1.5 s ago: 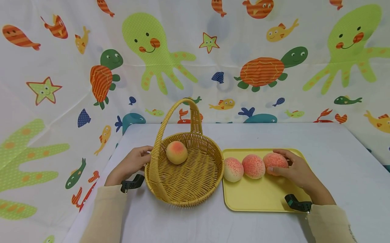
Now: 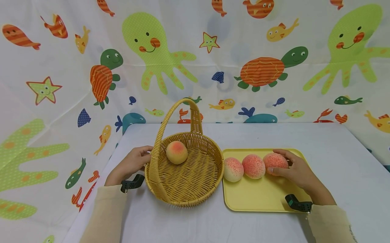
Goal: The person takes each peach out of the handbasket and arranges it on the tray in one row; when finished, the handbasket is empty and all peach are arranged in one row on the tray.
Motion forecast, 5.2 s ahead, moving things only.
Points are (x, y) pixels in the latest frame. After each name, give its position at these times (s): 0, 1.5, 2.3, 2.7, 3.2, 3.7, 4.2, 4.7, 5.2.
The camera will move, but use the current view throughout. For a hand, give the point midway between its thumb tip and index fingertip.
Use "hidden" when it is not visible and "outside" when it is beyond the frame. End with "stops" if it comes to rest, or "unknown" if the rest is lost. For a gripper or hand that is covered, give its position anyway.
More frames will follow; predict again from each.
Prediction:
yellow peach with red blush: (177, 153) (177, 153) (176, 152) (176, 153) (177, 155) (178, 153) (192, 149) (208, 146) (230, 145)

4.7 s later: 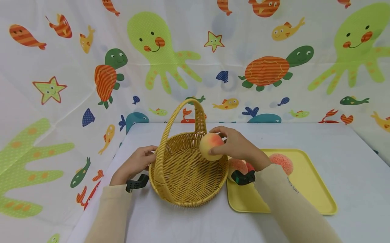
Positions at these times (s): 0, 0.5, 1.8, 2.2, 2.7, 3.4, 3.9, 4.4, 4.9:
yellow peach with red blush: (211, 146) (234, 145) (284, 149) (294, 150) (301, 152) (304, 158) (303, 163) stops
right hand: (205, 143) (229, 140) (281, 142) (292, 144) (299, 146) (303, 152) (301, 157) stops

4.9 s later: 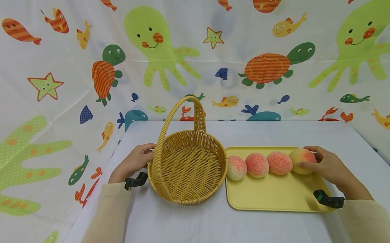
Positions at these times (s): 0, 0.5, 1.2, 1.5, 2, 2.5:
left hand: (157, 152) (157, 152) (157, 152) (157, 152) (156, 152) (151, 139)
right hand: (300, 156) (301, 156) (301, 156) (302, 154) (307, 149) (311, 145)

